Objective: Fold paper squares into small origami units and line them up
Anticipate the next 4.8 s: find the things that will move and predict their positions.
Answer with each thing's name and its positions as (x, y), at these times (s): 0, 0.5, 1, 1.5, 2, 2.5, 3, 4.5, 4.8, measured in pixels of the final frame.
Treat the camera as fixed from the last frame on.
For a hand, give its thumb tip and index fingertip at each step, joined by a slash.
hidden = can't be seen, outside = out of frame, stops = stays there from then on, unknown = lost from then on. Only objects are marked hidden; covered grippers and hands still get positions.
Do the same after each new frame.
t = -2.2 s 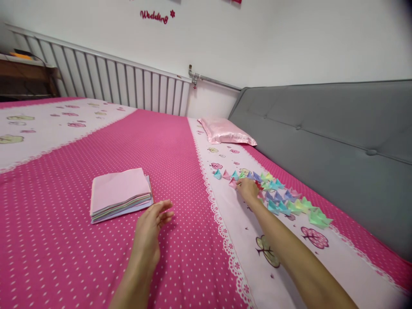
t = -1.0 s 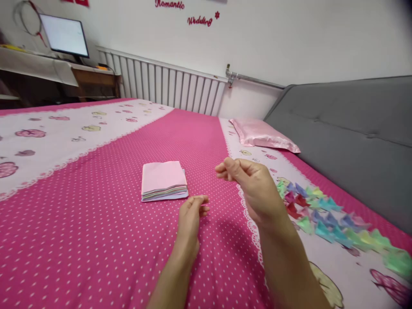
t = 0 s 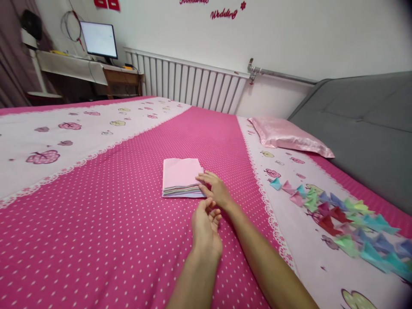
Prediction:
pink paper square: (182, 172) (182, 172) (182, 171) (182, 171) (194, 166) (245, 218) (246, 219) (250, 223) (247, 220)
left hand: (210, 201)/(211, 200) (212, 201)/(212, 200) (213, 201)/(213, 200) (213, 202)/(213, 200) (211, 202)/(212, 199) (201, 194)/(202, 193) (253, 224)/(253, 204) (229, 206)/(222, 192) (241, 226)/(239, 204)
right hand: (200, 185)/(195, 177) (202, 185)/(196, 175) (203, 185)/(197, 176) (203, 184)/(198, 177) (220, 170)/(215, 166) (278, 233)/(268, 228) (260, 222)/(260, 198) (270, 210)/(277, 195) (238, 226)/(238, 201)

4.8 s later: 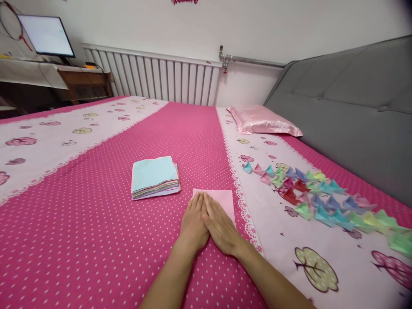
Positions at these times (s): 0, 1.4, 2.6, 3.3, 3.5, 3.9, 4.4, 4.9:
pink paper square: (214, 210) (214, 212) (215, 191) (217, 189) (218, 186) (219, 199) (222, 197) (209, 207)
left hand: (211, 216)/(209, 196) (193, 203)/(188, 190) (204, 199)/(206, 197) (204, 199)/(206, 194) (200, 194)/(200, 189) (195, 190)/(197, 186) (200, 188)/(217, 193) (202, 197)/(207, 191)
right hand: (203, 217)/(204, 195) (235, 207)/(237, 191) (234, 198)/(231, 196) (242, 194)/(238, 193) (243, 193)/(241, 191) (245, 191)/(241, 191) (230, 213)/(223, 211) (228, 216)/(213, 214)

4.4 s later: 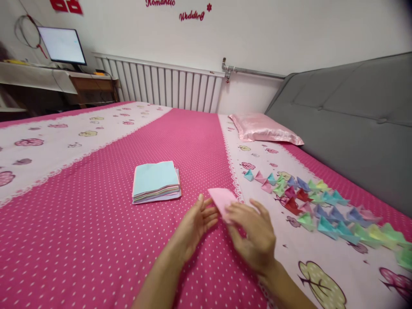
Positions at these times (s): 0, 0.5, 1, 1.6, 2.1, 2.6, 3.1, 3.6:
pink paper square: (223, 203) (211, 213) (218, 218) (223, 203) (222, 205) (219, 203) (222, 200) (228, 209)
left hand: (202, 194)/(218, 200) (204, 203)/(208, 197) (209, 207)/(216, 203) (223, 215)/(228, 204) (221, 208)/(230, 214) (219, 207)/(226, 210) (222, 208)/(226, 215) (225, 212)/(232, 225)
right hand: (231, 221)/(224, 218) (230, 223)/(214, 221) (225, 219)/(218, 214) (226, 213)/(223, 207) (225, 214)/(220, 211) (229, 211)/(236, 200) (231, 208)/(232, 201) (233, 207)/(231, 198)

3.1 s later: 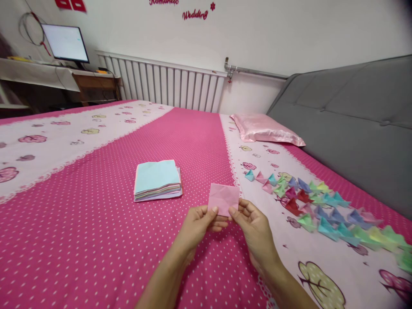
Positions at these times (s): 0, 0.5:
pink paper square: (223, 199) (229, 208)
left hand: (223, 207)/(227, 215) (226, 211)/(232, 224)

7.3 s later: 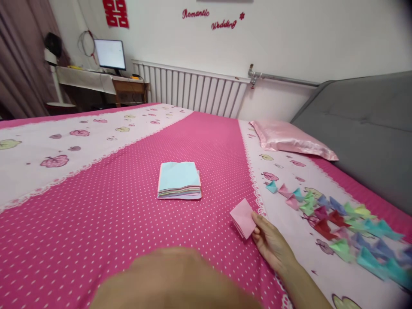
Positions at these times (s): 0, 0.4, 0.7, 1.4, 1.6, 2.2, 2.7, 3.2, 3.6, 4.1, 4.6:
pink paper square: (244, 218) (246, 217) (250, 221) (256, 232) (256, 232) (250, 213) (249, 213) (244, 213) (236, 206) (236, 199) (243, 203)
left hand: outside/(208, 266) (247, 209)/(243, 208) (252, 221)/(248, 241) (249, 213)/(248, 237) (247, 210)/(250, 233) (232, 196)/(234, 197) (246, 214)/(245, 204) (238, 211)/(239, 193) (227, 198)/(235, 188) (231, 201)/(243, 193) (241, 205)/(251, 201)
right hand: (252, 214)/(254, 216) (260, 211)/(255, 212) (259, 219)/(256, 213) (268, 213)/(265, 227) (267, 213)/(257, 219) (262, 221)/(254, 214) (265, 222)/(265, 201) (263, 225)/(249, 222) (263, 229)/(246, 221) (254, 224)/(249, 218) (260, 221)/(268, 232)

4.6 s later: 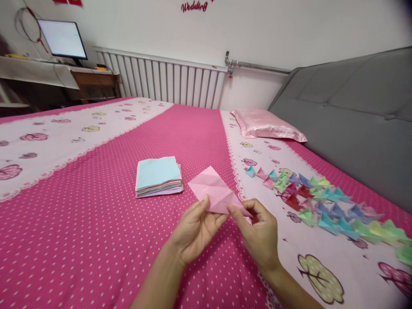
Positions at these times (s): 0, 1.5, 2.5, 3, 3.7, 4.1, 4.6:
pink paper square: (216, 193) (220, 197) (218, 200) (229, 204) (228, 203) (238, 190) (229, 229)
left hand: (213, 196)/(223, 190) (225, 206)/(223, 209) (220, 204)/(217, 207) (224, 208)/(220, 214) (219, 203)/(216, 212) (210, 194)/(213, 206) (223, 208)/(229, 215)
right hand: (233, 208)/(239, 216) (227, 212)/(227, 202) (235, 204)/(235, 192) (231, 206)/(232, 214) (231, 206)/(238, 218) (236, 200)/(234, 199) (230, 217)/(225, 217)

